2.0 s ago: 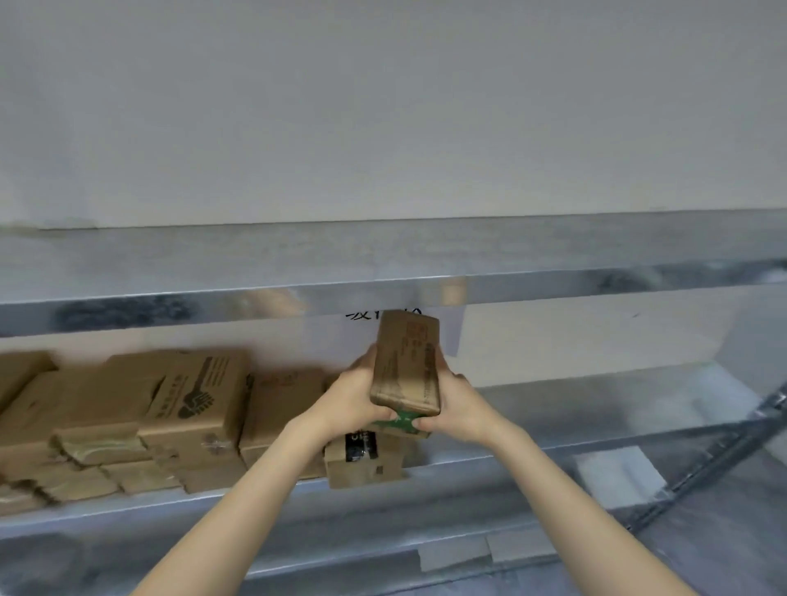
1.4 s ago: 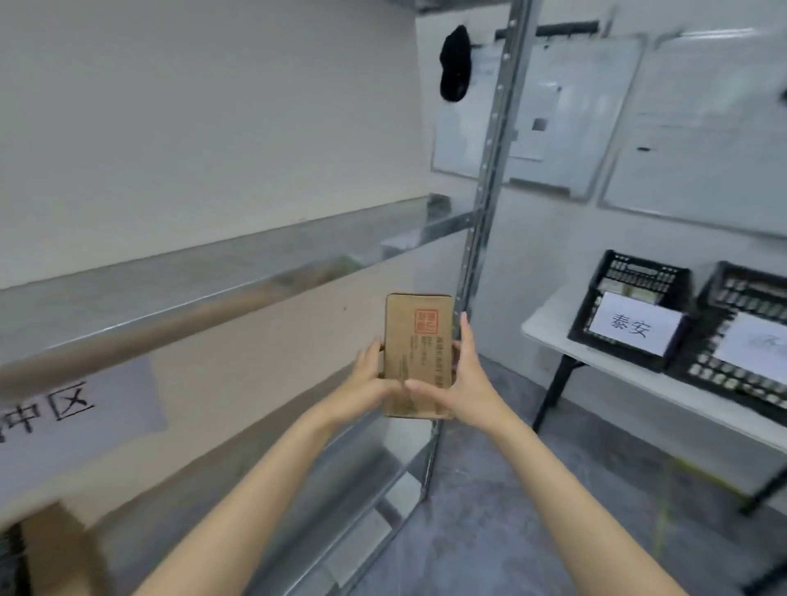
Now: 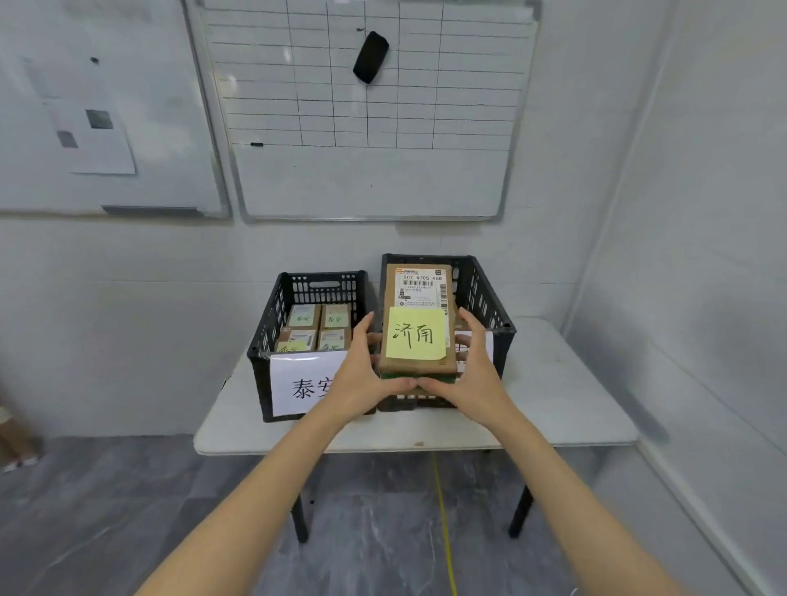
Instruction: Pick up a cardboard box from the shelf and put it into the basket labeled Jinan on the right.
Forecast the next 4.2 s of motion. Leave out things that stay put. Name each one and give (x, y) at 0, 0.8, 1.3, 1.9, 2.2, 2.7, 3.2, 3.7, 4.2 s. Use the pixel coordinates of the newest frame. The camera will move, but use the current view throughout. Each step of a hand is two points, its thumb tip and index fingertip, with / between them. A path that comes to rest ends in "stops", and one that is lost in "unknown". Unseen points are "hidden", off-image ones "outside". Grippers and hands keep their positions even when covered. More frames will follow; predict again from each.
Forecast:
narrow cardboard box with green tape and yellow Jinan note: (418, 322) (434, 248) (435, 252) (410, 284) (404, 284) (404, 282) (416, 256) hidden hidden
left hand: (418, 379)/(372, 313) (436, 285)/(420, 246) (421, 281)/(409, 258) (395, 270)/(388, 253) (389, 266)/(381, 253) (385, 269)/(374, 254) (339, 269)/(312, 256) (165, 405)/(72, 410) unknown
right hand: (413, 380)/(453, 310) (424, 279)/(444, 236) (428, 282)/(442, 244) (407, 308)/(421, 278) (397, 307)/(413, 275) (406, 307)/(410, 275) (348, 262)/(344, 231) (183, 396)/(122, 342) unknown

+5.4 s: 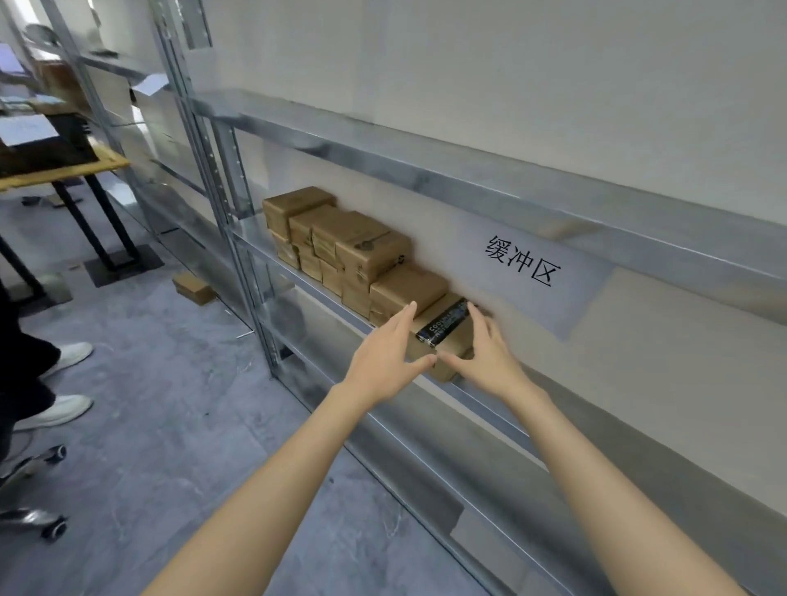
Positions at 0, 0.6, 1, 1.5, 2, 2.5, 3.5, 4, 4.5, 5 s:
cardboard box with black tape and green Jinan note: (445, 332) (451, 330) (455, 336) (457, 340) (542, 364) outside hidden hidden hidden hidden
left hand: (439, 352)/(413, 296) (437, 350)/(433, 300) (447, 354)/(437, 306) (446, 362)/(432, 310) (532, 379)/(530, 340) outside unknown
right hand: (436, 352)/(472, 301) (423, 357)/(471, 319) (443, 367)/(475, 324) (445, 373)/(491, 328) (513, 403)/(592, 356) outside unknown

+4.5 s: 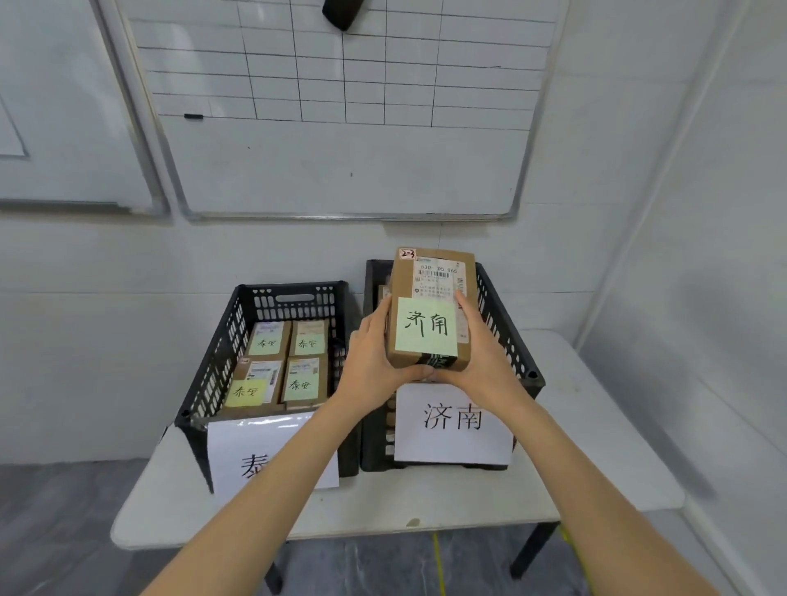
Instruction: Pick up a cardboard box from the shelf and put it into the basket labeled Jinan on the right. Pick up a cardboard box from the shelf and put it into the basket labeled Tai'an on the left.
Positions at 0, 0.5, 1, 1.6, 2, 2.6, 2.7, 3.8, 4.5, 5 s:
cardboard box with black tape and green Jinan note: (432, 310) (457, 280) (452, 304) (434, 307) (433, 308) (439, 312) stops
left hand: (440, 369)/(398, 296) (458, 318)/(423, 268) (426, 296)/(407, 266) (408, 294)/(392, 264) (409, 295)/(393, 270) (383, 279)/(353, 257) (367, 282)/(331, 260) unknown
right hand: (417, 371)/(455, 290) (453, 326)/(470, 266) (454, 333)/(467, 288) (441, 335)/(443, 295) (436, 335)/(442, 296) (400, 282)/(399, 245) (383, 283)/(381, 241) unknown

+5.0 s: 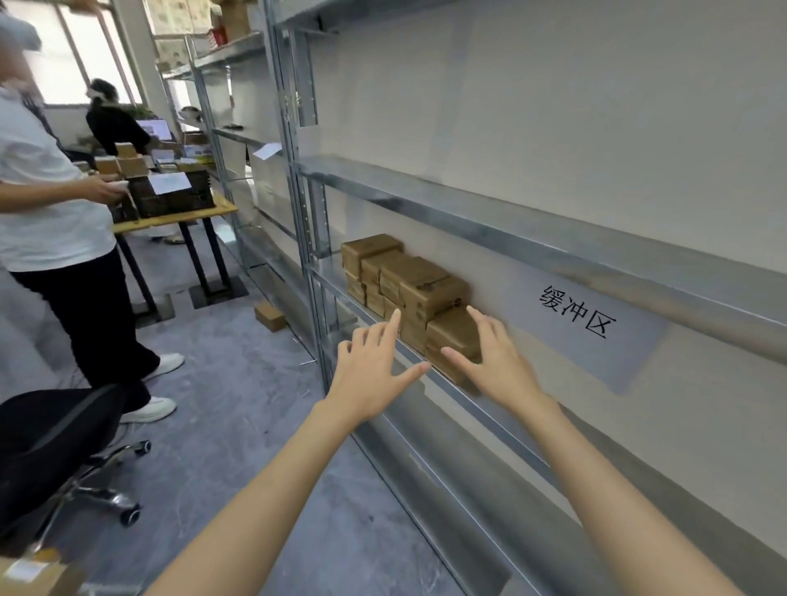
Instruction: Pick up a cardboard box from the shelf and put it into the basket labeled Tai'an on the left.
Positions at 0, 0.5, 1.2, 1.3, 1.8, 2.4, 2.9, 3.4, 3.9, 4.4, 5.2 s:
cardboard box with red print and green Tai'an note: (455, 334) (455, 334) (465, 332) (465, 334) (468, 336) (528, 353) outside hidden hidden hidden hidden
left hand: (426, 359)/(396, 304) (448, 337)/(434, 296) (447, 350)/(448, 315) (450, 349)/(448, 314) (456, 352)/(450, 309) (499, 364)/(517, 330) outside unknown
right hand: (444, 346)/(471, 303) (459, 339)/(492, 310) (450, 357)/(478, 320) (453, 361)/(477, 318) (456, 365)/(482, 327) (496, 376)/(566, 341) (784, 577)/outside unknown

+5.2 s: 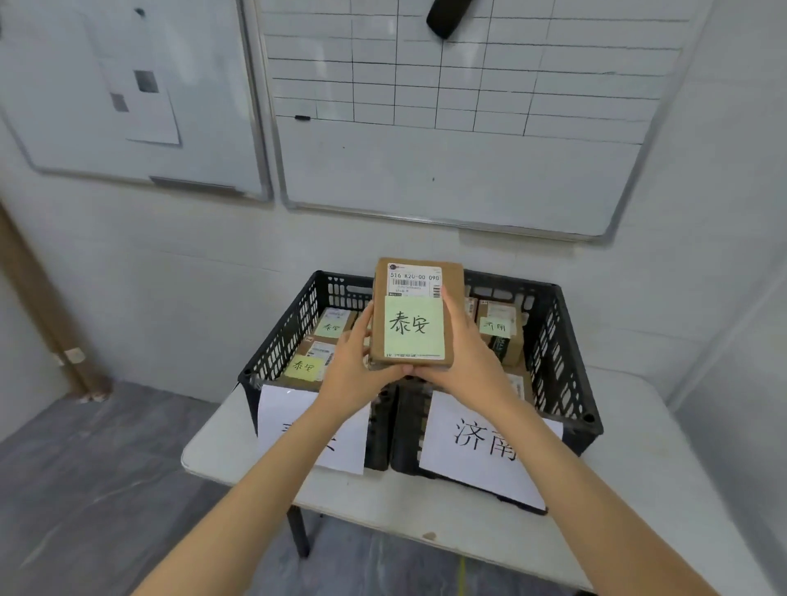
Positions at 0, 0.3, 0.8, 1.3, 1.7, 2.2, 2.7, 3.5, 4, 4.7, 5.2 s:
cardboard box with red print and green Tai'an note: (417, 312) (387, 299) (349, 293) (337, 302) stops
left hand: (422, 366)/(377, 298) (377, 336)/(354, 289) (315, 287)/(309, 275) (295, 284)/(289, 275) (290, 291)/(281, 277) (276, 291)/(254, 273) (137, 377)/(64, 346) unknown
right hand: (400, 365)/(444, 280) (377, 338)/(407, 267) (339, 311)/(363, 264) (323, 316)/(346, 281) (323, 315)/(343, 286) (312, 294)/(323, 260) (158, 352)/(146, 282) unknown

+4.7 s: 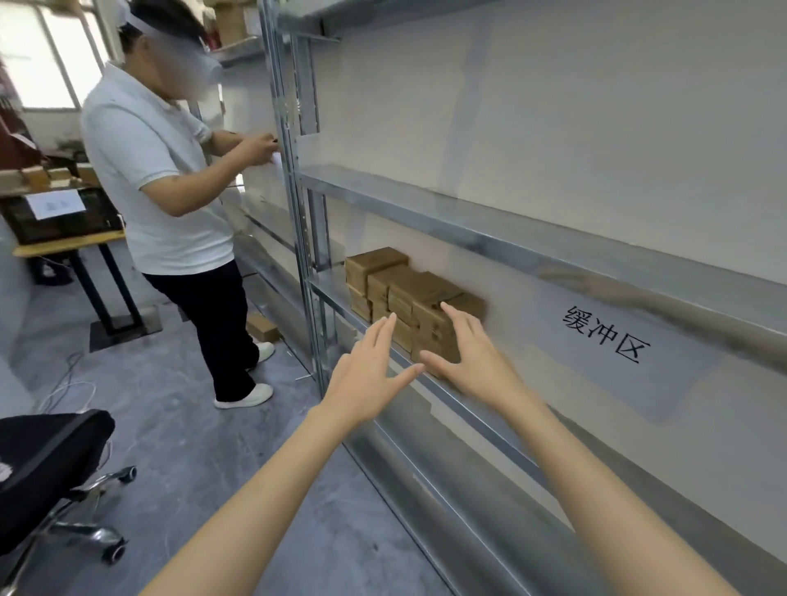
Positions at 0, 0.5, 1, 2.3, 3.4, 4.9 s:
cardboard box with black logo and green Tai'an note: (449, 316) (449, 316) (445, 307) (517, 334) hidden hidden
left hand: (424, 360)/(393, 307) (427, 312)/(412, 274) (426, 311)/(427, 280) (488, 348)/(500, 297) unknown
right hand: (420, 350)/(444, 300) (437, 318)/(465, 287) (424, 323)/(462, 294) (475, 347)/(538, 316) unknown

